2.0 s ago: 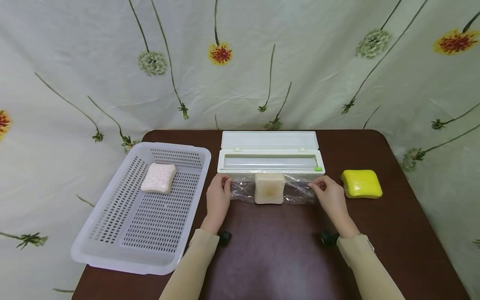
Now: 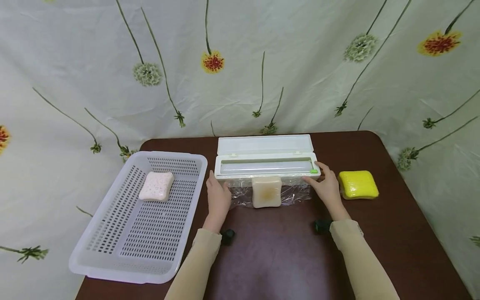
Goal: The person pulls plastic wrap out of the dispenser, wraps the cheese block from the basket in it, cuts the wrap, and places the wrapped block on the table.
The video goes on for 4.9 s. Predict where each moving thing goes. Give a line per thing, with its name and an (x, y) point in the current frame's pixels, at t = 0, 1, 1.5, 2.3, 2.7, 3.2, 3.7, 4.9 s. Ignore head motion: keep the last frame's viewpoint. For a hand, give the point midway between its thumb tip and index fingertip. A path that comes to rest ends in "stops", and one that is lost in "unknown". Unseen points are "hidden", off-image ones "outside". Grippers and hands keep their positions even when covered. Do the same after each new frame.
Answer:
green slide cutter: (314, 171) (315, 172) (315, 172) (297, 173) (278, 172) (229, 174) (219, 174) (218, 173)
left hand: (210, 175) (304, 168) (305, 170) (290, 171) (270, 171) (223, 172) (207, 173) (218, 183)

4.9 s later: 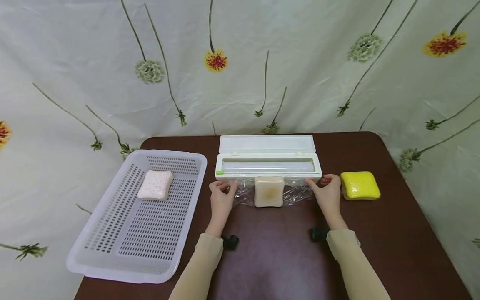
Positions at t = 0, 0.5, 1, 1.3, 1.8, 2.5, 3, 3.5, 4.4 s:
cream cheese block in plastic wrap: (269, 192) (269, 191) (269, 192) (270, 197) (273, 215) stops
left hand: (220, 182) (226, 186) (226, 189) (226, 194) (227, 210) (227, 210) (230, 215) (229, 212) (230, 210)
right hand: (306, 178) (298, 182) (296, 185) (297, 185) (301, 204) (300, 206) (300, 210) (299, 206) (284, 201)

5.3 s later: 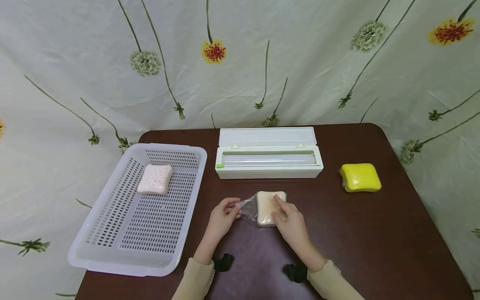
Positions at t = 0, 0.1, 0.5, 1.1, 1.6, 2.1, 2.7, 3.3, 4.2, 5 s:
cream cheese block in plastic wrap: (271, 208) (271, 208) (271, 208) (271, 209) (271, 208) (271, 208) (272, 209) (273, 208) (280, 208) (305, 205)
left hand: (231, 203) (230, 202) (229, 200) (251, 197) (259, 207) (262, 210) (242, 200) (251, 201) (262, 212) (249, 202)
right hand: (265, 203) (264, 204) (259, 212) (262, 211) (270, 208) (268, 208) (281, 203) (274, 203) (278, 206) (304, 205)

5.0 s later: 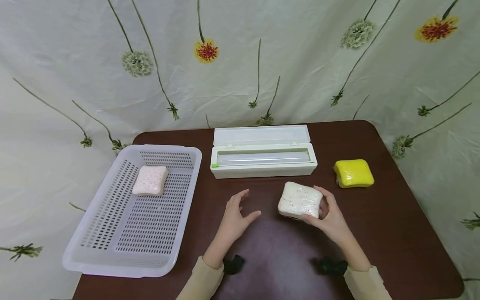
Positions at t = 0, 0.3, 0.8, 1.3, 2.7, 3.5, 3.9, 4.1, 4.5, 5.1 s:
cream cheese block in plastic wrap: (300, 202) (334, 203) (364, 208) (365, 201) stops
left hand: (245, 201) (230, 197) (230, 200) (230, 202) (217, 170) (214, 164) stops
right hand: (299, 202) (332, 203) (365, 205) (369, 201) (292, 172) (292, 160) (292, 159) (292, 158) (290, 157) (294, 154)

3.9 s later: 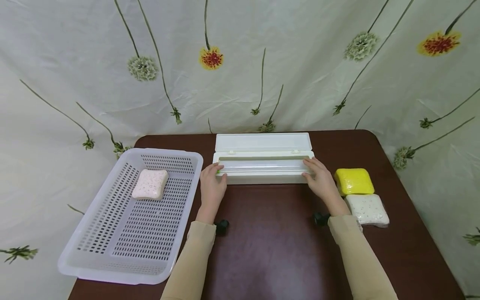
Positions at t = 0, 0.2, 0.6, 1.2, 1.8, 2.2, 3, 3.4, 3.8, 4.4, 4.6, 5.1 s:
clear plastic wrap sheet: hidden hidden hidden hidden hidden (266, 167) (267, 165) (265, 160) (266, 155) (266, 141) (267, 135) (270, 124)
left hand: (216, 170) (217, 171) (218, 169) (217, 168) (217, 159) (216, 158) (219, 158) (220, 154) (216, 147) (209, 124) (206, 115) (194, 99)
right hand: (294, 167) (293, 165) (292, 164) (295, 161) (289, 162) (292, 160) (294, 159) (294, 154) (299, 143) (309, 121) (314, 113) (329, 96)

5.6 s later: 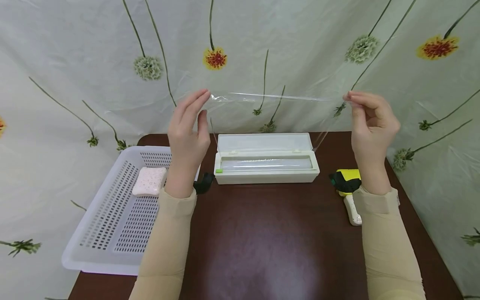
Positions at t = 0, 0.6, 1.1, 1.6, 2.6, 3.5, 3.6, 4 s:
clear plastic wrap sheet: (273, 122) (278, 162) (277, 200) (275, 216) (270, 220) stops
left hand: (196, 100) (197, 146) (202, 225) (209, 256) (219, 265) (220, 260) (219, 258) (182, 220)
right hand: (342, 98) (350, 162) (343, 223) (327, 247) (303, 258) stops

